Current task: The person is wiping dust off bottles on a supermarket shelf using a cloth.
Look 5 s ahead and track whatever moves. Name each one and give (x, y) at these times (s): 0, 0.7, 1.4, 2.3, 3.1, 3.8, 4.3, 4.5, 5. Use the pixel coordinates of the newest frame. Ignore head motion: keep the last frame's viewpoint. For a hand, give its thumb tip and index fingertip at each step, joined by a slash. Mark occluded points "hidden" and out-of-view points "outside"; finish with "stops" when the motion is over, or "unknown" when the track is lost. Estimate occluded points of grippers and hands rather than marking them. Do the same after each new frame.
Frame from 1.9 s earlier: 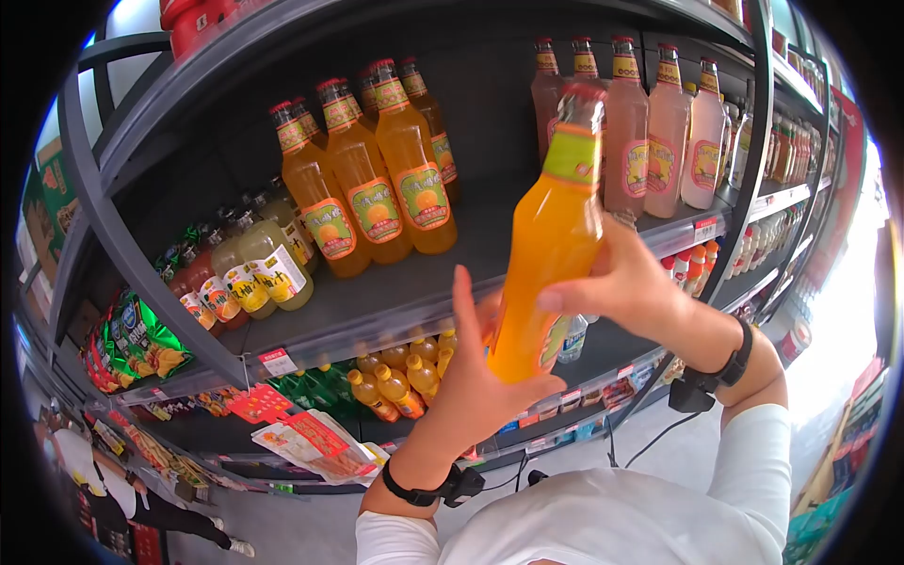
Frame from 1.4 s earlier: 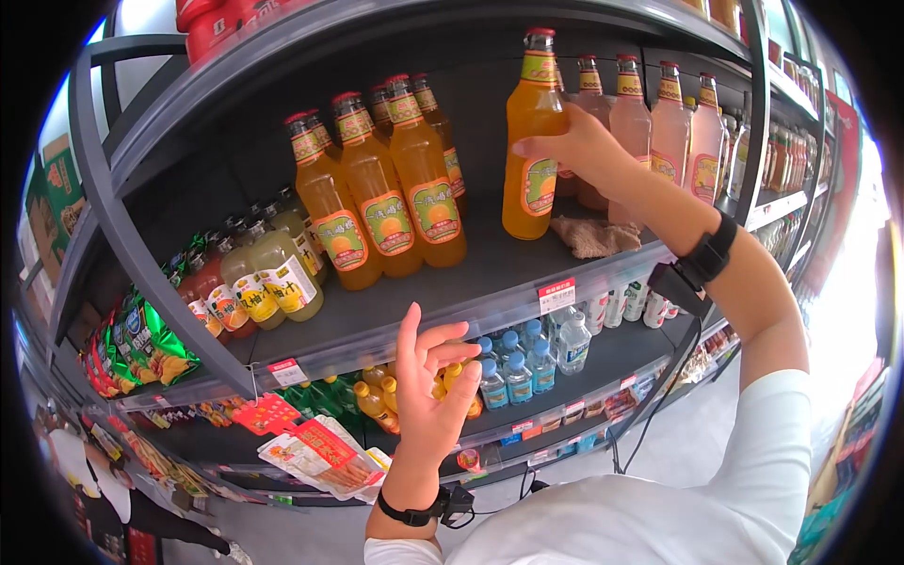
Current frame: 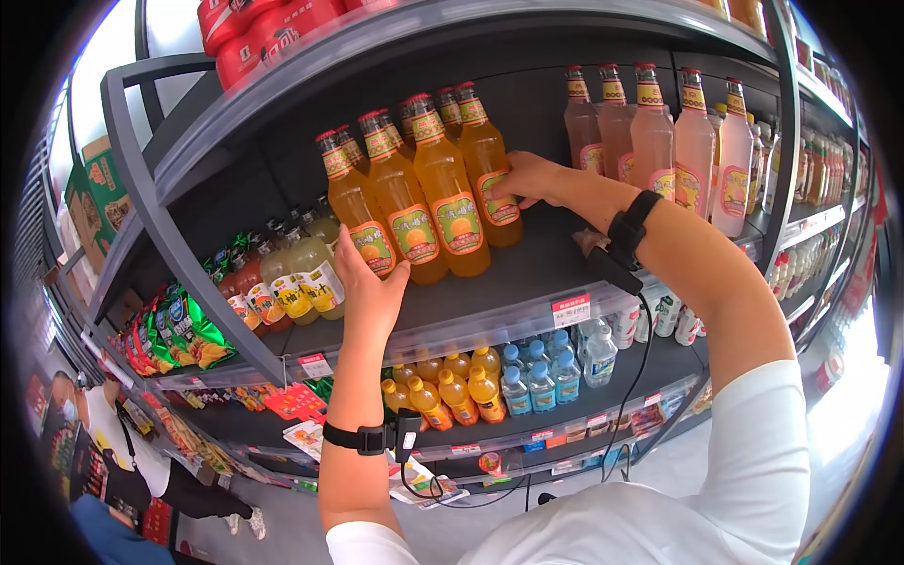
pink soda glass bottle: (692, 153) (692, 153) (692, 153) (692, 166) (744, 158) (583, 385) (515, 460) (513, 470) (526, 495)
brown cleaning cloth: (589, 243) (589, 243) (589, 243) (589, 243) (589, 243) (589, 243) (583, 243) (580, 227) (518, 471)
left hand: (404, 264)/(342, 226) (409, 251)/(353, 223) (414, 251)/(348, 226) (592, 291)/(541, 236) (676, 319)/(636, 267) (629, 403)/(589, 365) (550, 480)/(515, 442) (544, 490)/(514, 457) (547, 518)/(517, 489)
right hand: (486, 197)/(487, 181) (455, 232)/(486, 204) (482, 215)/(510, 188) (704, 166)/(718, 139) (729, 193)/(749, 160) (670, 414)/(642, 359) (589, 260)/(592, 253) (594, 256)/(588, 236) (508, 463)/(499, 466)

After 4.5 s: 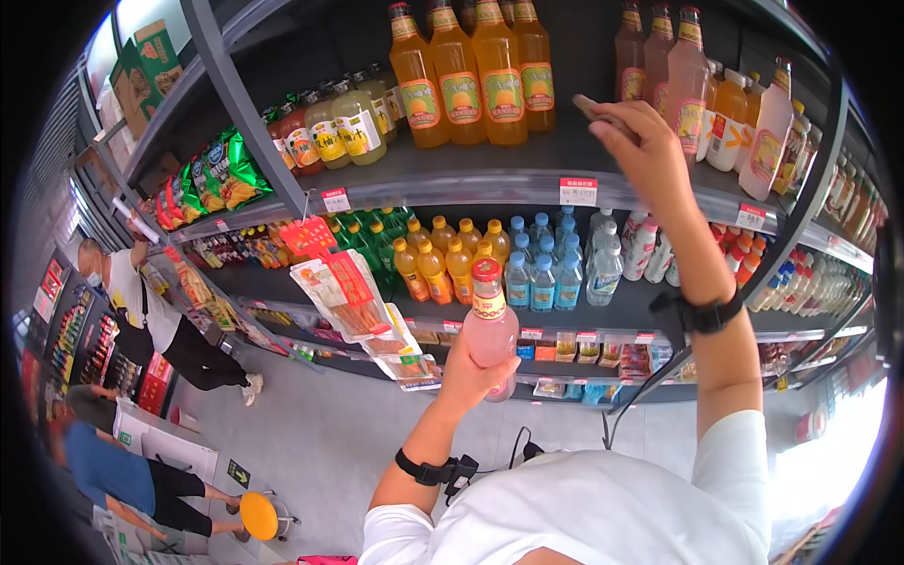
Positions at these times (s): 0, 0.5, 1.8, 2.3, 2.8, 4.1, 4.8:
pink soda glass bottle: (490, 332) (497, 369) (488, 405) (562, 375) (581, 340) (609, 64) (600, 78)
brown cleaning cloth: (599, 114) (493, 327) (469, 325) (560, 334) (601, 331) (640, 240) (632, 225)
left hand: (514, 361)/(494, 320) (509, 399)/(490, 360) (506, 420)/(504, 383) (580, 378)/(555, 345) (603, 361)/(579, 328) (641, 76)/(617, 58) (617, 71)/(557, 49)
right hand: (600, 128)/(598, 113) (483, 302)/(475, 310) (492, 347)/(470, 322) (598, 348)/(583, 316) (636, 335)/(622, 324) (671, 219)/(662, 218) (660, 197)/(650, 198)

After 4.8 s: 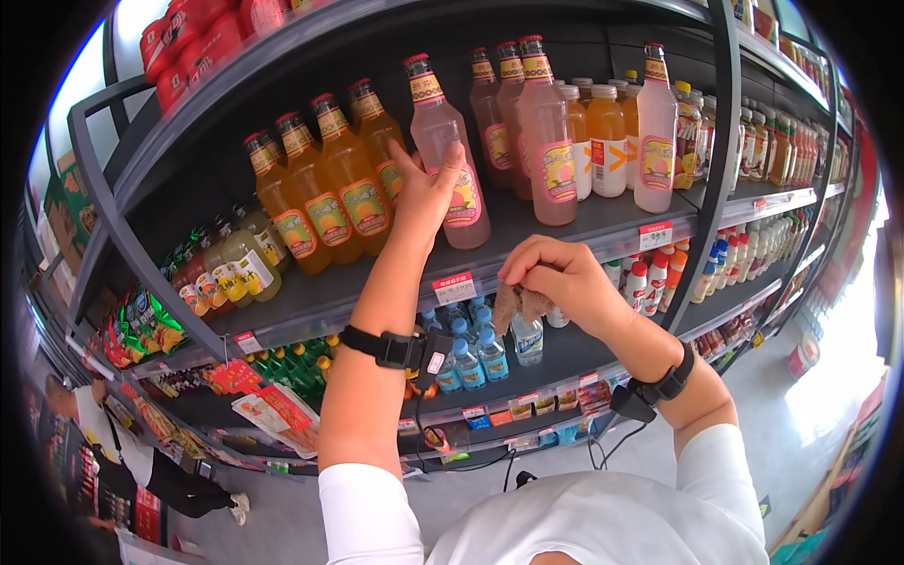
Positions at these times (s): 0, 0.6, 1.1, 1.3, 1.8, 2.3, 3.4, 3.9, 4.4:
pink soda glass bottle: (448, 160) (430, 164) (438, 154) (433, 147) (419, 135) (408, 131) stops
pink soda glass bottle: (547, 141) (547, 141) (547, 141) (547, 141) (547, 141) (547, 141) (526, 141) (451, 134) (442, 132)
brown cleaning cloth: (517, 304) (411, 293) (386, 314) (376, 327) (356, 339) (386, 300) (410, 234) stops
left hand: (459, 148)/(403, 140) (409, 285)/(388, 251) (384, 311)/(361, 271) (376, 326)/(350, 282) (357, 336)/(337, 299) (387, 295)/(371, 258) (412, 218)/(395, 196) (413, 225)/(396, 199) (415, 226)/(398, 199)
right hand: (528, 277)/(516, 283) (442, 242)/(450, 181) (430, 193)/(466, 176) (426, 176)/(449, 172) (419, 163)/(433, 156) (408, 152)/(423, 136) (514, 156)/(550, 147) (437, 149)/(467, 143) (430, 151)/(458, 136)

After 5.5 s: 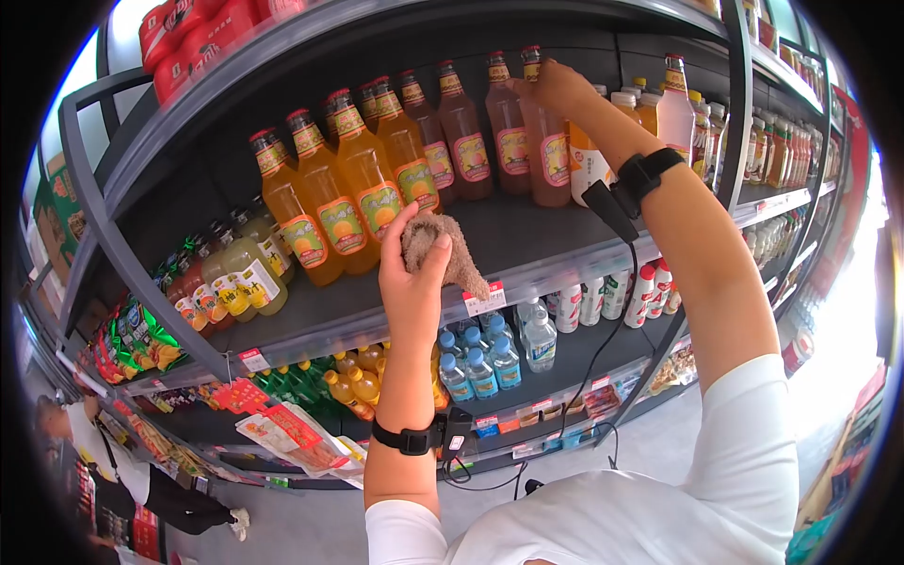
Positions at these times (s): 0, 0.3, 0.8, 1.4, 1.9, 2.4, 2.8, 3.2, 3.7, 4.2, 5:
pink soda glass bottle: (545, 134) (544, 141) (493, 162) (405, 193) stops
pink soda glass bottle: (507, 127) (507, 127) (507, 127) (507, 127) (507, 127) (509, 127) (535, 121) (691, 234) (622, 360) (515, 380) (488, 389)
brown cleaning cloth: (441, 249) (440, 262) (429, 283) (411, 307) (409, 302) (419, 325) (452, 320) (561, 331) (576, 345) (589, 358) (522, 211)
left hand: (444, 237)/(415, 207) (445, 256)/(420, 217) (423, 260)/(410, 235) (384, 260)/(377, 257) (383, 258)/(376, 256) (381, 293)/(398, 291) (438, 293)/(435, 265) (597, 356)/(588, 305) (640, 423)/(645, 361) (582, 459)/(586, 356) (537, 468)/(528, 359)
right hand: (508, 83)/(542, 75) (517, 79)/(544, 75) (459, 89)/(482, 80) (357, 131)/(383, 120) (453, 61)/(469, 48) (475, 70)/(490, 73) (529, 48)/(537, 37) (718, 118)/(679, 96) (648, 279)/(614, 257) (604, 370)/(577, 356) (552, 215)/(538, 203)

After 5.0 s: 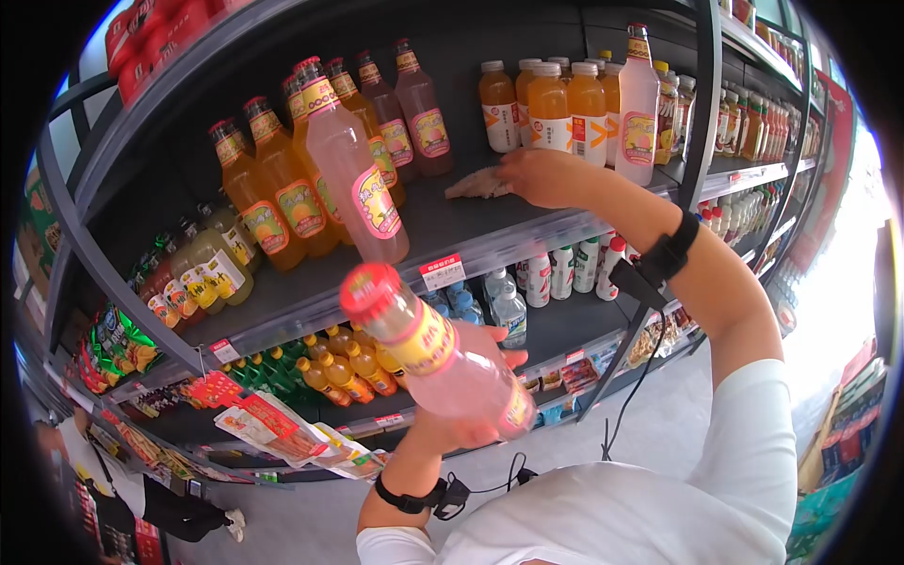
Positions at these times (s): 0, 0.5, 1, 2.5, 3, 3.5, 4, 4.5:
pink soda glass bottle: (449, 364) (386, 332) (401, 337) (436, 344) (466, 338) (536, 347) (564, 376) (535, 406)
brown cleaning cloth: (480, 184) (463, 159) (490, 168) (478, 171) (584, 251) (600, 279) (621, 290) (575, 344)
left hand: (497, 443)/(485, 330) (431, 396)/(419, 312) (431, 393)/(414, 316) (476, 382)/(453, 337) (512, 374)/(487, 330) (580, 369)/(547, 347) (603, 399)/(578, 373) (562, 433)/(531, 404)
right hand: (511, 186)/(497, 175) (473, 156)/(470, 144) (477, 162)/(485, 166) (500, 193)/(481, 190) (607, 215)/(583, 200) (626, 248)/(601, 229) (635, 306)/(580, 263) (580, 352)/(542, 337)

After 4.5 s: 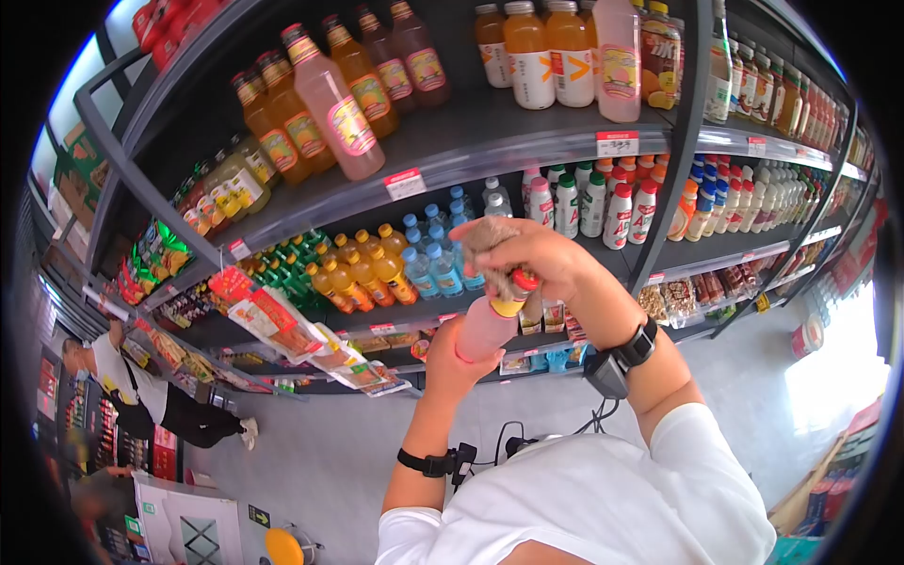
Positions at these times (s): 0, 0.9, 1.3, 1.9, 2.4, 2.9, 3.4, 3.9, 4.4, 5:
pink soda glass bottle: (489, 325) (389, 417) (396, 375) (438, 334) (453, 301) (444, 252) (434, 63) (406, 60) stops
brown cleaning cloth: (487, 250) (352, 390) (403, 304) (485, 287) (480, 279) (417, 260) (361, 243) (334, 253) (329, 259) (341, 258)
left hand: (502, 354)/(475, 318) (390, 443)/(442, 405) (421, 391)/(418, 360) (461, 368)/(455, 318) (476, 343)/(473, 289) (476, 300)/(457, 246) (363, 259)/(367, 236) (339, 264)/(341, 251) (336, 270)/(334, 256) (348, 268)/(348, 257)
right hand: (485, 256)/(459, 239) (381, 337)/(333, 341) (386, 319)/(387, 270) (471, 296)/(466, 273) (478, 278)/(469, 237) (420, 239)/(415, 210) outside (369, 26)/(391, 20) (360, 34)/(385, 16) (401, 88)/(421, 56)

